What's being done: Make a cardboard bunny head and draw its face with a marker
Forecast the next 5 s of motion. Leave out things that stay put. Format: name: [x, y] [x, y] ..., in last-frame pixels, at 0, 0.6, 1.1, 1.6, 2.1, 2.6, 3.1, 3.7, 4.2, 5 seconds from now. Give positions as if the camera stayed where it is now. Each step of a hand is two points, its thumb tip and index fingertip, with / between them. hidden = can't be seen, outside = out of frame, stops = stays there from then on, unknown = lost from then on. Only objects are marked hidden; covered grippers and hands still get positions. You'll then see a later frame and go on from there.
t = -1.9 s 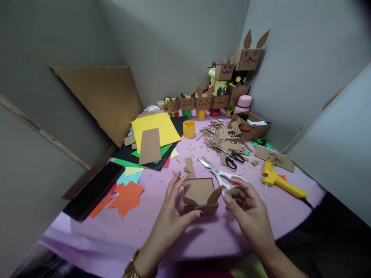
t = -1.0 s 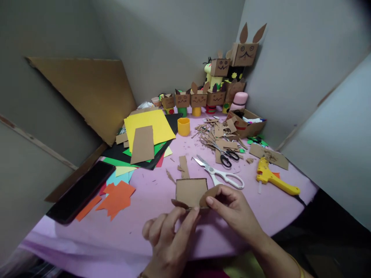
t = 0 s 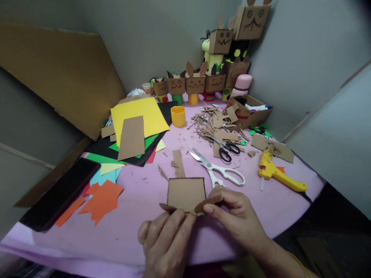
cardboard bunny head box: [187, 195] [186, 194] [186, 195] [186, 194] [186, 195] [186, 195] [185, 199] [181, 156] [181, 153] [183, 157]
pointed cardboard ear: [208, 203] [208, 208] [217, 202] [211, 208] [208, 212] [207, 208] [200, 210] [199, 140] [193, 137] [194, 137]
left hand: [182, 228]/[191, 217] [183, 228]/[194, 217] [184, 229]/[195, 219] [185, 228]/[195, 219] [183, 228]/[193, 218] [184, 227]/[190, 217] [188, 217]/[145, 176] [184, 148]/[162, 125] [178, 140]/[166, 129] [172, 141]/[176, 137]
right hand: [203, 208]/[199, 211] [206, 212]/[200, 215] [211, 207]/[209, 207] [208, 214]/[206, 214] [212, 212]/[201, 219] [204, 211]/[200, 217] [195, 231]/[200, 170] [190, 152]/[197, 119] [192, 145]/[192, 126] [192, 144]/[188, 138]

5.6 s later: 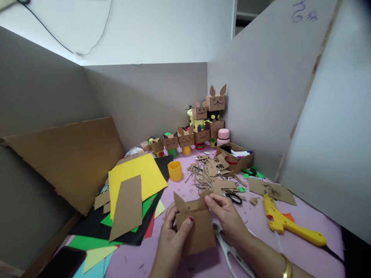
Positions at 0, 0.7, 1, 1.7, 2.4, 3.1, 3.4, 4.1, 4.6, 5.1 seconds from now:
pointed cardboard ear: [203, 198] [203, 197] [198, 195] [201, 199] [199, 204] [203, 200] [202, 207] [199, 214] [200, 212] [202, 206]
left hand: [191, 215]/[186, 205] [191, 215]/[183, 201] [185, 214]/[177, 198] [185, 215]/[175, 200] [186, 215]/[174, 202] [189, 218]/[182, 206] [192, 221]/[183, 209] [187, 221]/[184, 222] [186, 222]/[186, 222] [191, 217]/[184, 210]
right hand: [206, 197]/[202, 206] [207, 200]/[200, 201] [197, 215]/[196, 194] [202, 210]/[194, 200] [199, 214]/[191, 204] [197, 211]/[196, 199] [193, 219]/[194, 207] [194, 229]/[193, 210] [196, 222]/[190, 212] [202, 207]/[192, 203]

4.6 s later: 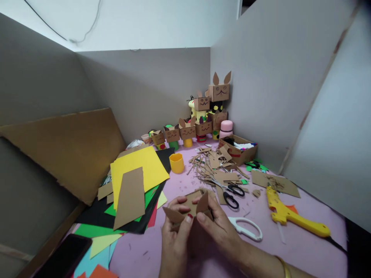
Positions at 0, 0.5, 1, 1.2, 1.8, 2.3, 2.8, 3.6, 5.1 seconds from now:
cardboard bunny head box: [193, 220] [197, 223] [197, 219] [197, 219] [200, 222] [199, 223] [199, 222] [201, 221] [206, 226]
pointed cardboard ear: [203, 204] [204, 197] [208, 193] [208, 193] [209, 194] [209, 194] [209, 193] [207, 190] [216, 197]
left hand: [189, 213]/[188, 213] [193, 208]/[186, 201] [190, 210]/[185, 203] [189, 210]/[187, 205] [194, 208]/[182, 195] [197, 208]/[183, 197] [196, 208]/[183, 198] [196, 206]/[185, 198] [204, 213]/[191, 202]
right hand: [198, 213]/[192, 204] [205, 199]/[194, 195] [200, 205]/[201, 187] [200, 206]/[200, 188] [209, 195]/[202, 190] [208, 194]/[215, 209] [209, 193]/[217, 210] [205, 196]/[206, 205] [212, 194]/[223, 209]

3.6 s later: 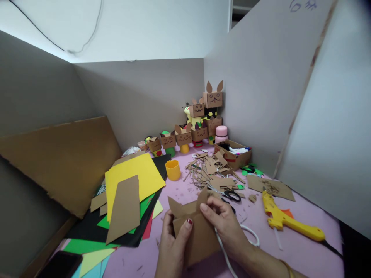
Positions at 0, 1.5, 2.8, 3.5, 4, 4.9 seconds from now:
cardboard bunny head box: [197, 232] [201, 236] [200, 235] [200, 234] [199, 234] [189, 226]
pointed cardboard ear: [202, 198] [210, 205] [210, 205] [208, 204] [208, 205] [194, 197]
left hand: [191, 216]/[181, 207] [199, 223]/[187, 211] [199, 222]/[186, 211] [198, 221]/[186, 210] [196, 221]/[183, 209] [158, 212]/[166, 200]
right hand: [200, 205]/[202, 214] [207, 202]/[218, 218] [206, 203]/[211, 220] [205, 203]/[211, 219] [204, 204]/[211, 220] [196, 220]/[197, 190]

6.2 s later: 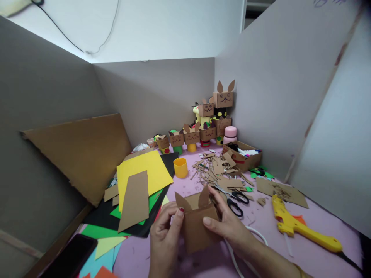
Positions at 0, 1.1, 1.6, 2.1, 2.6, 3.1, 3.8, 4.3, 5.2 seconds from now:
cardboard bunny head box: [201, 222] [202, 218] [199, 216] [192, 207] [189, 208] [189, 207] [188, 209] [186, 229] [186, 236]
pointed cardboard ear: [203, 197] [206, 194] [205, 194] [200, 195] [198, 199] [197, 201] [197, 195] [190, 208] [190, 203]
left hand: [182, 210]/[185, 216] [187, 213]/[185, 206] [191, 214]/[185, 203] [185, 210]/[181, 199] [182, 215]/[178, 199] [182, 216]/[179, 200] [184, 208]/[171, 190] [171, 214]/[157, 194] [162, 208]/[168, 203]
right hand: [207, 220]/[205, 186] [208, 213]/[209, 183] [207, 214]/[204, 190] [205, 211]/[199, 196] [205, 215]/[198, 200] [206, 216]/[198, 201] [199, 218]/[200, 191] [194, 235]/[194, 196] [193, 233]/[189, 204]

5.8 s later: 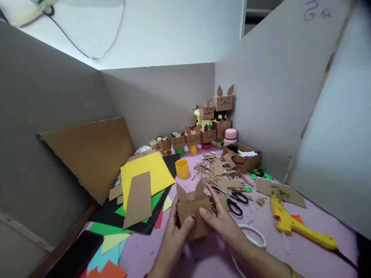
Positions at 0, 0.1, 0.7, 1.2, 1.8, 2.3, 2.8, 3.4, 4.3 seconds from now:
cardboard bunny head box: [195, 215] [195, 214] [164, 199] [165, 201] [179, 204] [185, 208] [206, 200] [215, 194] [211, 203]
pointed cardboard ear: [199, 189] [199, 189] [156, 176] [158, 177] [177, 180] [186, 184] [218, 180] [226, 177] [220, 183]
white-handled scissors: [245, 235] [245, 235] [229, 235] [226, 232] [237, 149] [236, 148] [243, 152] stops
small cardboard strip: [200, 240] [200, 240] [200, 240] [200, 240] [200, 240] [200, 240] [200, 240] [196, 226] [144, 217]
left hand: [190, 212]/[179, 194] [189, 211]/[179, 194] [156, 201]/[151, 192] [157, 200]/[153, 190] [172, 201]/[166, 192] [178, 204]/[170, 193] [176, 209]/[169, 192] [200, 230]/[196, 208] [156, 185]/[153, 176]
right hand: [202, 208]/[205, 185] [202, 209]/[203, 187] [229, 226]/[224, 217] [241, 244]/[229, 225] [239, 152]/[240, 148] [231, 148]/[232, 143] [210, 191]/[209, 182] [216, 185]/[219, 175] [212, 195]/[213, 180]

